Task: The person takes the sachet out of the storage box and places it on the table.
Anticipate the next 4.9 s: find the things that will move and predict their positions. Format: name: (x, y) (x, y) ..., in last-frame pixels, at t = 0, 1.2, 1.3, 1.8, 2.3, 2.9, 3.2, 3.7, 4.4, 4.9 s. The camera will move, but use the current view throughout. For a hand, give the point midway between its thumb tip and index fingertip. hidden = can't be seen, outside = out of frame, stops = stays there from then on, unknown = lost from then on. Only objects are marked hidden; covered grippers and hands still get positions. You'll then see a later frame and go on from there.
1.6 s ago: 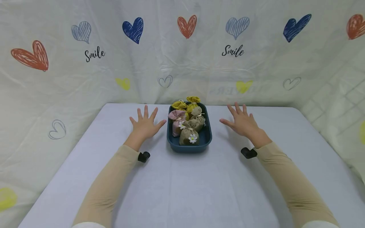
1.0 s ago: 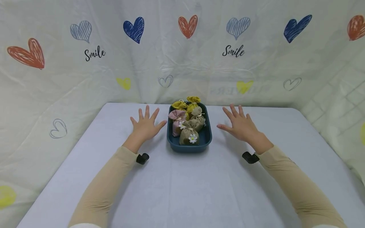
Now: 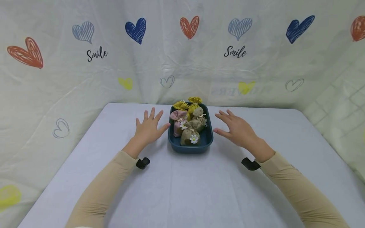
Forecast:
right hand: (220, 123) (211, 122) (210, 123) (206, 124) (203, 124) (199, 127) (200, 130) (201, 129) (201, 127) (201, 125)

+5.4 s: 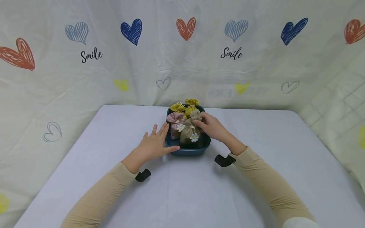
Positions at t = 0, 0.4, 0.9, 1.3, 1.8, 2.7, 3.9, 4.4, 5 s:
beige sachet with daisy: (190, 132) (193, 129) (197, 127) (199, 125) (203, 124) (215, 122) (236, 123) (243, 122) (249, 122)
right hand: (201, 123) (204, 120) (210, 117) (212, 115) (215, 112) (227, 109) (250, 111) (257, 111) (263, 111)

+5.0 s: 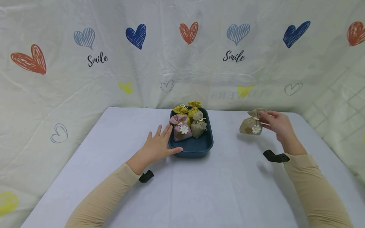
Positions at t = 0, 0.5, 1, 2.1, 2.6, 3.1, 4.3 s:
beige sachet with daisy: (252, 124) (254, 124) (255, 124) (258, 124) stops
right hand: (266, 113) (267, 113) (268, 113) (272, 114) (273, 115) (272, 116) (279, 115)

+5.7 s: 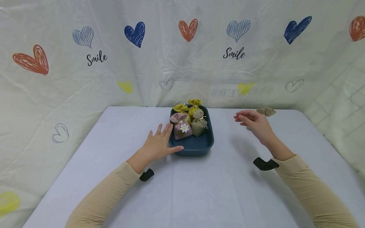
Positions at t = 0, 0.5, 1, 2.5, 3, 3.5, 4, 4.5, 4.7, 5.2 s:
right hand: (242, 116) (226, 119) (209, 124) (191, 126) (191, 127) (189, 129) (190, 130) (192, 129) (191, 130) (191, 131)

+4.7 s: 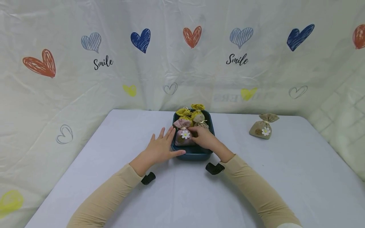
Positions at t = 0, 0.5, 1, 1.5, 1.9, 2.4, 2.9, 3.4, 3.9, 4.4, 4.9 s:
pink sachet with daisy: (184, 134) (184, 136) (184, 137) (184, 137) (186, 134) (188, 131) (192, 127) (196, 125) (203, 123) (213, 123) (222, 121)
right hand: (194, 133) (193, 135) (194, 137) (194, 135) (195, 131) (198, 129) (202, 125) (208, 123) (215, 121) (225, 121) (235, 119)

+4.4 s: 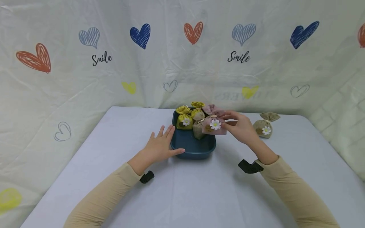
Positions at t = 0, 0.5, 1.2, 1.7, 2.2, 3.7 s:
pink sachet with daisy: (214, 122) (223, 120) (234, 122) (241, 124) (251, 126) (281, 124)
right hand: (226, 120) (237, 118) (247, 120) (255, 122) (265, 124) (297, 123)

